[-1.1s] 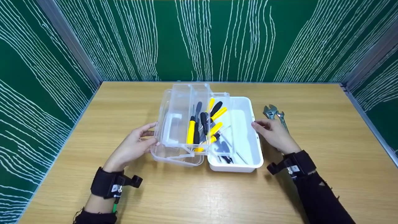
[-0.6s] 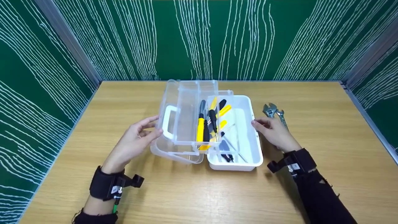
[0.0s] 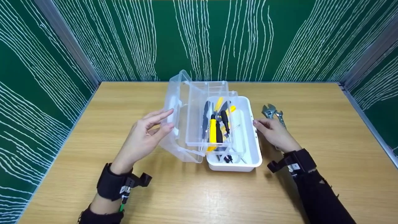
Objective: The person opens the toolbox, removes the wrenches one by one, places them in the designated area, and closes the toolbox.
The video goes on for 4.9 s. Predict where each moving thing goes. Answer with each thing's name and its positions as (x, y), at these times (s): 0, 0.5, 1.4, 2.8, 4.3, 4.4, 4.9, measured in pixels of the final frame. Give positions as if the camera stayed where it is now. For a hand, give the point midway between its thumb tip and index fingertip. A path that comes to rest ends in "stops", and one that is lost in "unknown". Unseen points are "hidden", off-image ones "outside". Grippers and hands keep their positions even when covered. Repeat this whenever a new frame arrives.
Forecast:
white plastic toolbox with clear lid: (216, 128) (219, 127) (225, 126) (230, 126) (233, 129) stops
left hand: (181, 117) (190, 118) (222, 125) (259, 136) (268, 148) (269, 145) (236, 121)

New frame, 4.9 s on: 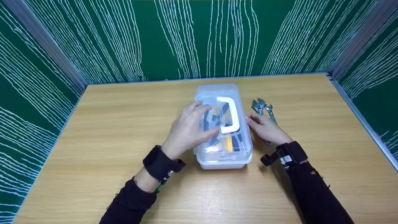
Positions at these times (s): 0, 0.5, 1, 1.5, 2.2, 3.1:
left hand: (224, 118) (217, 116) stops
right hand: (252, 118) (255, 115) (258, 110) (252, 112) (253, 115) (253, 117)

